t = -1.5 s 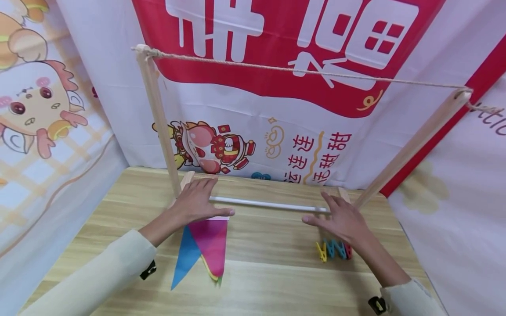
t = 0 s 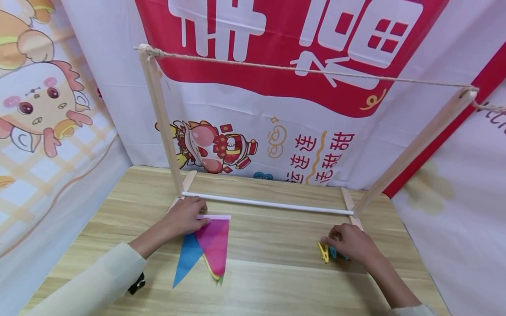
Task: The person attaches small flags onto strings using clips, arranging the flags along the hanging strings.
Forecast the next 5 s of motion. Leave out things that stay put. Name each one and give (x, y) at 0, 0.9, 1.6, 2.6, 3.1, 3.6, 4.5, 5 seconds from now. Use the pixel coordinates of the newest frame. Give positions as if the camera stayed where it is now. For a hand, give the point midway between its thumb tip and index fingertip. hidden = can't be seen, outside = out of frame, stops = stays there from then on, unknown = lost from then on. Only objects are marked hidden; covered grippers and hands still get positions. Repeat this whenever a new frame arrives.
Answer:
pink triangular flag: (214, 239) (211, 238) (213, 237) (215, 225) (215, 208) (215, 191) (219, 166) (220, 156)
light blue clothes clip: (333, 252) (333, 251) (330, 237) (335, 230) (333, 228) (330, 221) (324, 207) (321, 196)
left hand: (205, 217) (201, 217) (200, 214) (209, 203) (207, 187) (202, 169) (201, 141) (201, 132)
right hand: (321, 239) (322, 243) (325, 228) (324, 220) (321, 212) (318, 208) (312, 197) (309, 187)

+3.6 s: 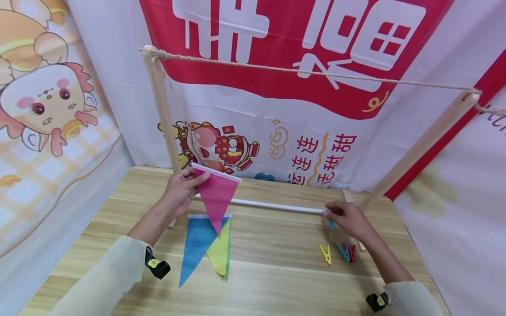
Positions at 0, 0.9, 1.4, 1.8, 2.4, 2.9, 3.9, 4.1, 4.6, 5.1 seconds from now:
pink triangular flag: (217, 191) (221, 166) (223, 156) (225, 155) (222, 148) (225, 141) (218, 123) (218, 120) (217, 114) (217, 107)
light blue clothes clip: (331, 223) (325, 208) (323, 198) (317, 185) (309, 165) (301, 152) (295, 130) (293, 124) (284, 113) (274, 99)
left hand: (204, 169) (203, 142) (203, 133) (205, 132) (201, 123) (201, 117) (193, 97) (192, 95) (191, 86) (189, 81)
right hand: (319, 209) (313, 199) (311, 189) (306, 178) (297, 158) (289, 145) (283, 123) (282, 116) (272, 104) (261, 91)

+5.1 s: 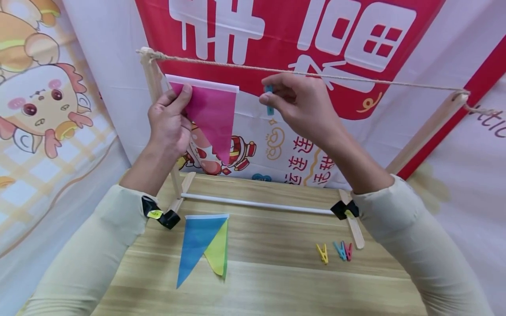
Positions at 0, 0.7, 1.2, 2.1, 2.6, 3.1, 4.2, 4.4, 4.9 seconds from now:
pink triangular flag: (213, 108) (209, 104) (211, 102) (209, 98) stops
light blue clothes clip: (270, 100) (255, 84) (246, 65) (227, 39) (219, 45) (211, 53) (206, 60) stops
left hand: (186, 82) (182, 75) (183, 74) (181, 70) (183, 68) stops
right hand: (257, 92) (241, 74) (232, 53) (214, 20) (208, 25) (199, 32) (192, 44) stops

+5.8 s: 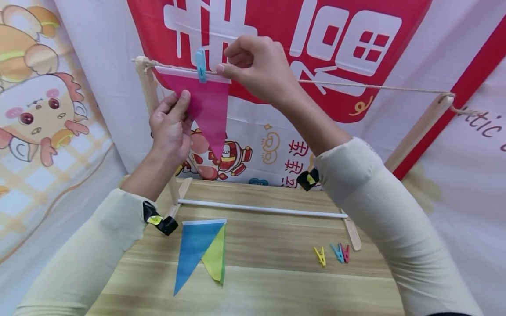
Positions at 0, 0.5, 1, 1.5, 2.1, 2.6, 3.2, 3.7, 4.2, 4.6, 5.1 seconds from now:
left hand: (183, 89) (185, 94) (185, 97) (186, 100) (187, 107) (190, 114) (193, 125) (194, 132) (195, 140) (197, 147) (201, 152)
right hand: (217, 64) (226, 62) (230, 76) (235, 87) (245, 106) (257, 121) (267, 136) (271, 145) (276, 154) (280, 162) (286, 171)

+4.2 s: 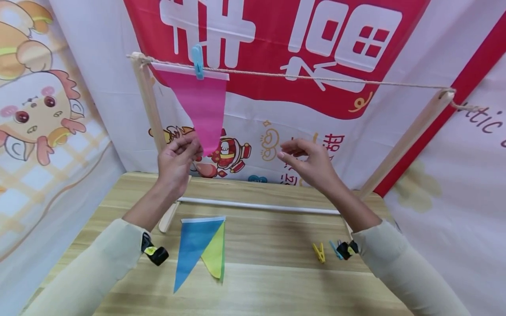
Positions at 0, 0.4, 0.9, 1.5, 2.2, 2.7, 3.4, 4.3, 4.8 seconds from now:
left hand: (193, 138) (196, 145) (200, 150) (200, 157) (199, 166) (197, 171) (197, 175) (197, 184) (198, 189)
right hand: (275, 152) (279, 159) (285, 168) (288, 176) (294, 184) (299, 190) (305, 199) (307, 212) (310, 221)

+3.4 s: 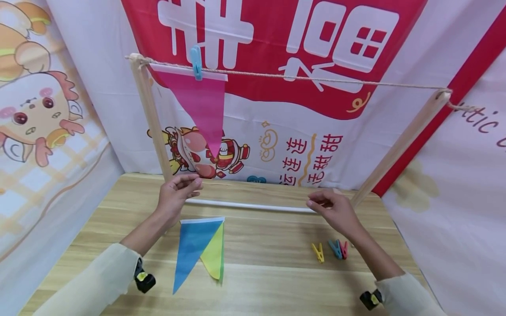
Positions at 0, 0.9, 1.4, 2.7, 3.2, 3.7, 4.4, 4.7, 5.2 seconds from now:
left hand: (196, 176) (195, 185) (196, 190) (202, 213) (198, 218) stops
right hand: (304, 200) (306, 212) (309, 221) (306, 239) (307, 240) (307, 245) stops

